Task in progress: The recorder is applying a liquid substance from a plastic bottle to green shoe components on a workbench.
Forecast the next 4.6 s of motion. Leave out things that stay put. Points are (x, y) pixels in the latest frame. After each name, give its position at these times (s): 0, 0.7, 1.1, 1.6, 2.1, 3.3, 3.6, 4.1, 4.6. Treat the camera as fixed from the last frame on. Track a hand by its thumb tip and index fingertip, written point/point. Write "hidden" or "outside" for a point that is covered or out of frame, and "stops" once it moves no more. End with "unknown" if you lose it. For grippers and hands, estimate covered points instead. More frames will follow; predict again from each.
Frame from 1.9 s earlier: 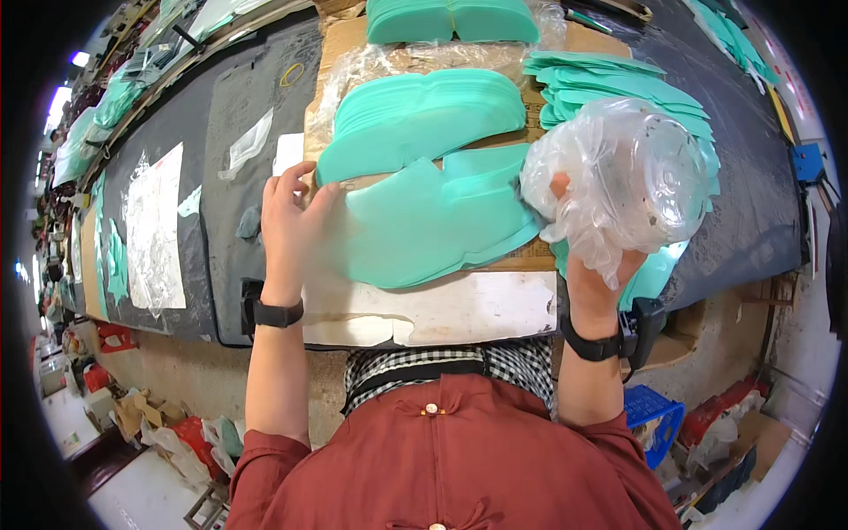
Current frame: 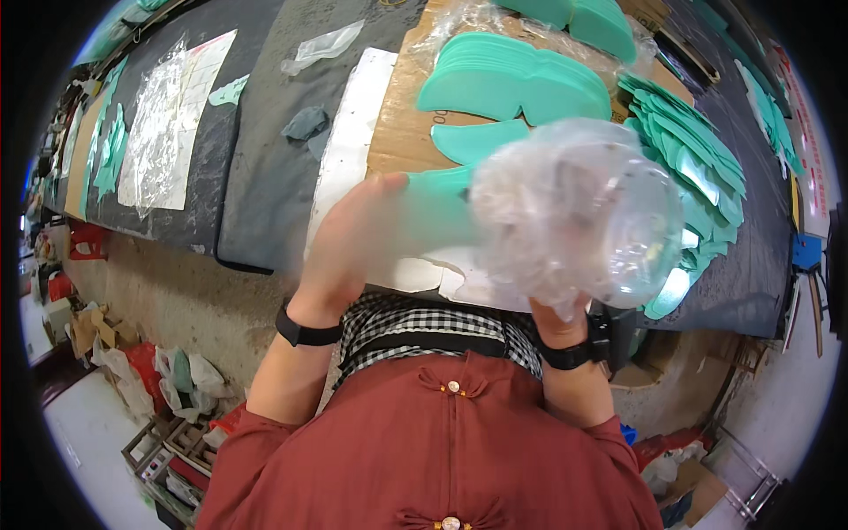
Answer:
clear plastic bottle wrapped in plastic film: (583, 215) (673, 246) (534, 263) (658, 259) (663, 217) (639, 213) (640, 154) (599, 149) (403, 279)
bunch of green shoe components: (448, 212) (493, 205) (453, 199) (506, 209) (509, 205) (504, 195) (506, 198) (477, 203) (521, 187)
left hand: (374, 185)/(403, 182) (413, 217)/(410, 189) (386, 171)/(412, 179) (422, 221)/(427, 199) (393, 228)/(399, 208) (424, 231)/(436, 225) (417, 235)/(444, 222) (415, 241)/(443, 227) (352, 255)/(359, 238)
right hand: (556, 211)/(565, 165) (638, 252)/(664, 241) (463, 295)/(525, 226) (597, 257)/(648, 234) (618, 222)/(664, 208) (615, 242)/(633, 190) (595, 180)/(637, 155) (580, 199)/(604, 161) (417, 260)/(422, 194)

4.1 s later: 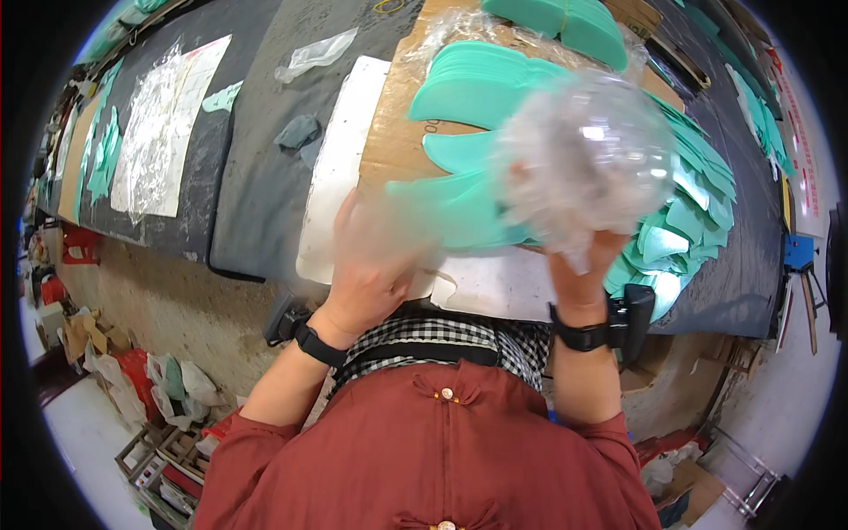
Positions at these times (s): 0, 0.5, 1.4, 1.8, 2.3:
clear plastic bottle wrapped in plastic film: (587, 156) (394, 290) (678, 112) (641, 180) (471, 232)
bunch of green shoe components: (466, 212) (509, 195) stops
left hand: (405, 250)/(432, 236) (343, 265)/(350, 248) (447, 242)/(453, 227) (425, 243)/(436, 222) (290, 218)/(283, 190)
right hand: (568, 206)/(592, 168) (407, 271)/(412, 205) (641, 123)/(669, 107) (607, 197)/(637, 173) (421, 264)/(433, 206)

